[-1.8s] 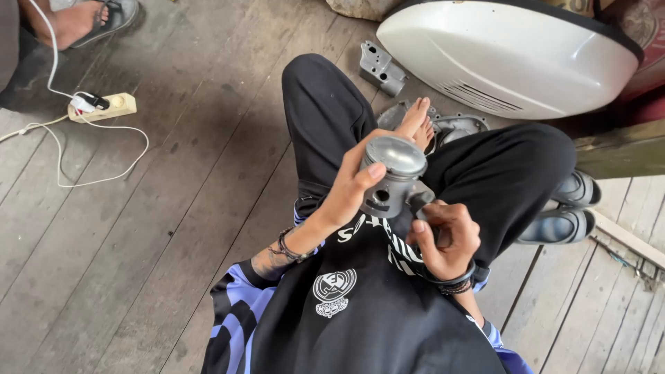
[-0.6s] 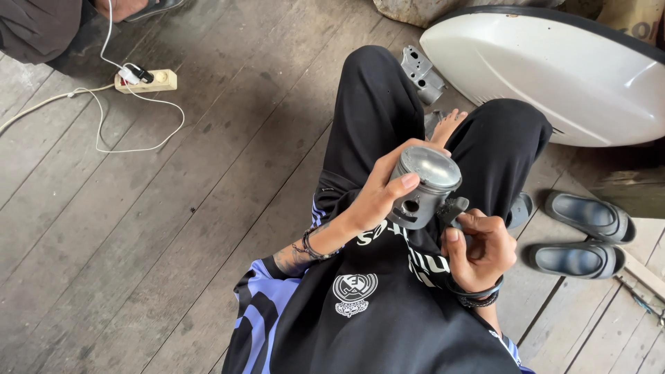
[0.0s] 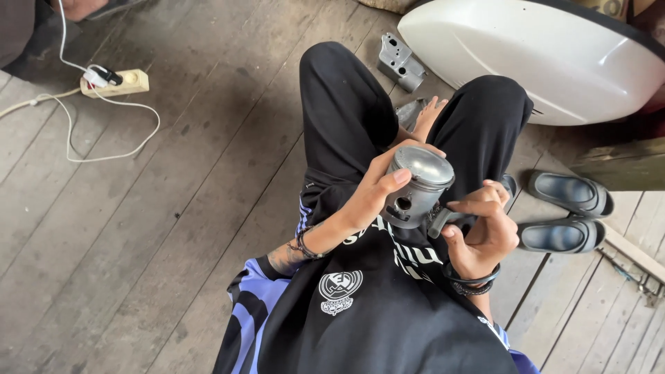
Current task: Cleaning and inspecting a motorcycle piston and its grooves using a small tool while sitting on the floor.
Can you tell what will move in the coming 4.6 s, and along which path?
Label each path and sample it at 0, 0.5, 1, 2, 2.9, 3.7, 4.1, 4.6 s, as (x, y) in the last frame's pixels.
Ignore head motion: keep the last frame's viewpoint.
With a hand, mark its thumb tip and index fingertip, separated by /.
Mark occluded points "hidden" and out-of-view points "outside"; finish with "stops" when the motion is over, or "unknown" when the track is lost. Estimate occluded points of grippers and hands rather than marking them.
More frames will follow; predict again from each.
small gray wire brush: (460, 213) (470, 203) (461, 208) (457, 212) (467, 211) (460, 203) (458, 204) (453, 208)
right hand: (441, 229)/(450, 205) (448, 218)/(460, 197) (435, 223)/(450, 204) (428, 228)/(442, 206) (440, 229)/(452, 203) (432, 216)/(445, 196) stops

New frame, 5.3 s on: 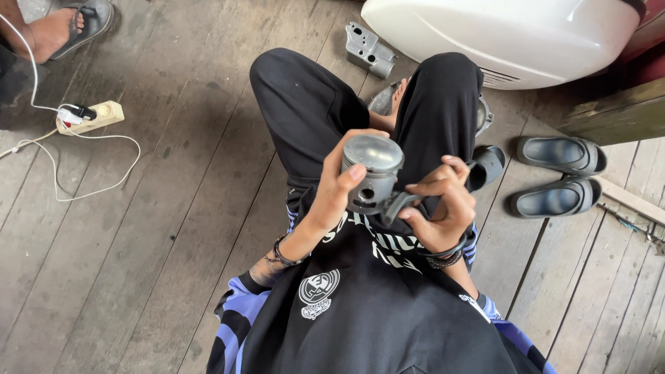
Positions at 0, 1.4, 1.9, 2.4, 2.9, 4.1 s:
silver metal piston: (371, 172) (382, 179) (368, 170) (356, 161) (351, 166) (355, 168)
small gray wire brush: (418, 197) (433, 196) (420, 189) (397, 194) (406, 192) (404, 180)
left hand: (365, 171)/(388, 138) (380, 182)/(396, 144) (364, 166)/(381, 137) (349, 154)/(370, 130) (347, 163)/(368, 126) (347, 179)/(363, 127)
right hand: (395, 213)/(409, 190) (416, 212)/(423, 188) (412, 206)/(418, 179) (383, 213)/(395, 188) (391, 202)/(400, 184) (406, 187)/(407, 170)

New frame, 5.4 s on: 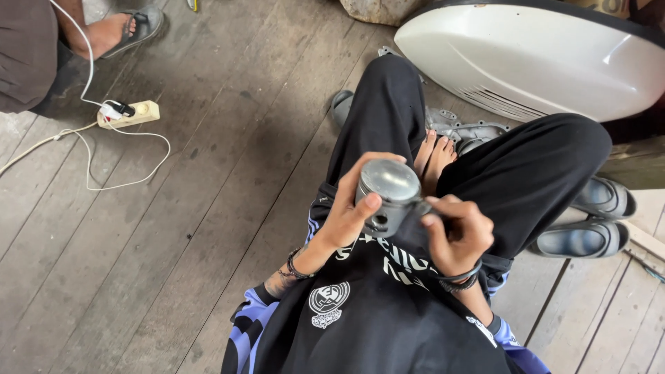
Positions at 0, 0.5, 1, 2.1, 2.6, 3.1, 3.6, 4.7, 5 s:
small gray wire brush: (439, 216) (439, 225) (419, 237) (424, 229) (427, 248) (454, 226) (441, 233) (447, 228) (427, 238)
left hand: (379, 201)/(401, 164) (382, 200)/(407, 167) (368, 185)/(397, 151) (371, 185)/(399, 154) (368, 190)/(403, 160) (393, 201)/(415, 166) (388, 192)/(412, 165) (394, 193)/(415, 168) (389, 190)/(409, 165)
right hand: (423, 215)/(429, 198) (420, 224)/(423, 209) (400, 234)/(401, 223) (407, 225)/(412, 224) (415, 248)/(410, 232) (435, 218)/(436, 205) (418, 227)/(422, 216) (429, 224)/(431, 210) (407, 236)/(409, 225)

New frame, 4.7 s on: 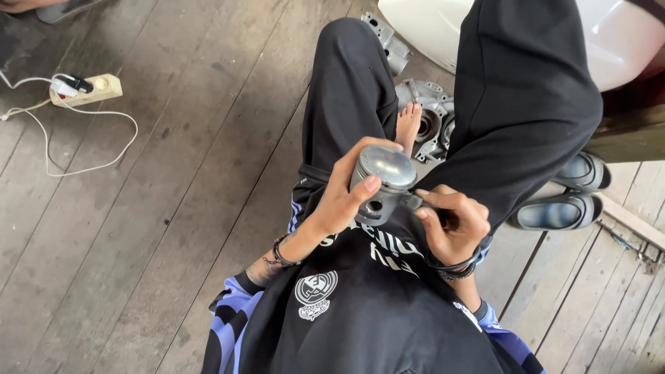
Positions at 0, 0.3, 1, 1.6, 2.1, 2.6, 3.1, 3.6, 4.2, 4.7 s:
small gray wire brush: (434, 211) (414, 222) (434, 213) (409, 227) (427, 216) (437, 207) (431, 214) (420, 215) (419, 213) (428, 204)
right hand: (416, 208)/(418, 192) (393, 221)/(395, 209) (411, 210)/(417, 197) (387, 227)/(393, 214) (406, 214)/(410, 198) (418, 200)/(420, 186) (409, 209)/(413, 198) (395, 213)/(401, 204) (396, 212)/(402, 204) (403, 200)/(408, 192)

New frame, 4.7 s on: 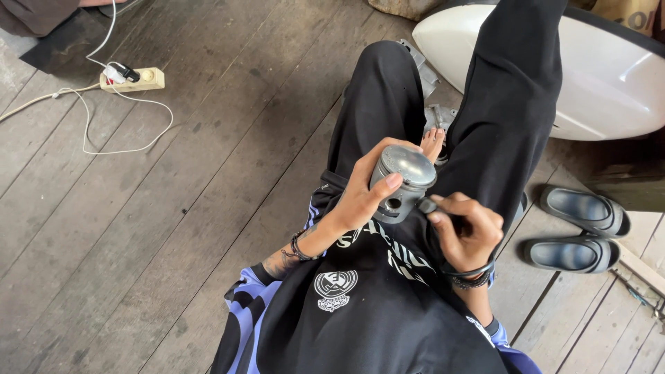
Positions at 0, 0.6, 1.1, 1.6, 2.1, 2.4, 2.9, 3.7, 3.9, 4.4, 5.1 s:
small gray wire brush: (449, 217) (457, 217) (439, 225) (434, 230) (438, 230) (442, 228) (435, 231) (455, 225) (437, 233) (445, 228) (447, 227)
left hand: (402, 177)/(422, 150) (414, 179)/(435, 152) (400, 178)/(420, 152) (401, 179)/(422, 152) (408, 182)/(427, 154) (408, 184)/(427, 155) (405, 180)/(425, 154) (412, 191)/(429, 161) (408, 186)/(428, 157) (419, 186)/(435, 154) (419, 186)/(432, 154)
right hand: (426, 210)/(430, 203) (437, 211)/(442, 202) (415, 219)/(423, 214) (414, 226)/(419, 221) (415, 226)/(422, 219) (421, 224)/(425, 213) (414, 226)/(418, 218) (432, 220)/(436, 209) (416, 230)/(419, 221) (424, 225)/(428, 213) (427, 224)/(431, 213)

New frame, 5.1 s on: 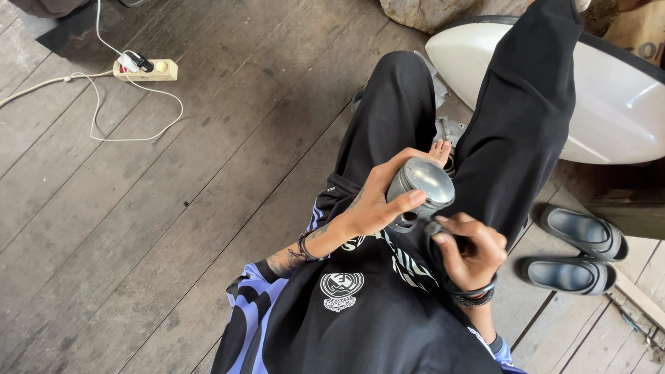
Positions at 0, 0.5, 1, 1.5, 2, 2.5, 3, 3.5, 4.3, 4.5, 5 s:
small gray wire brush: (453, 237) (443, 240) (446, 238) (449, 237) (458, 234) (494, 248) (503, 243) (497, 221) (466, 208) (453, 224) (449, 233)
left hand: (432, 193)/(445, 163) (422, 190)/(438, 163) (421, 191)/(438, 164) (421, 193)/(438, 168) (422, 194)/(441, 167) (414, 197)/(443, 168) (413, 197)/(439, 177) (400, 183)/(427, 157) (427, 217)/(437, 159) (428, 222)/(434, 155) (427, 228)/(435, 158)
right hand: (433, 232)/(438, 222) (423, 234)/(426, 228) (422, 233)/(429, 226) (427, 231)/(431, 221) (438, 228)/(440, 214) (454, 257)/(480, 217) (524, 209)/(492, 155) (519, 202)/(474, 183) (476, 211)/(465, 203) (446, 223)/(442, 218) (439, 231)/(440, 222)

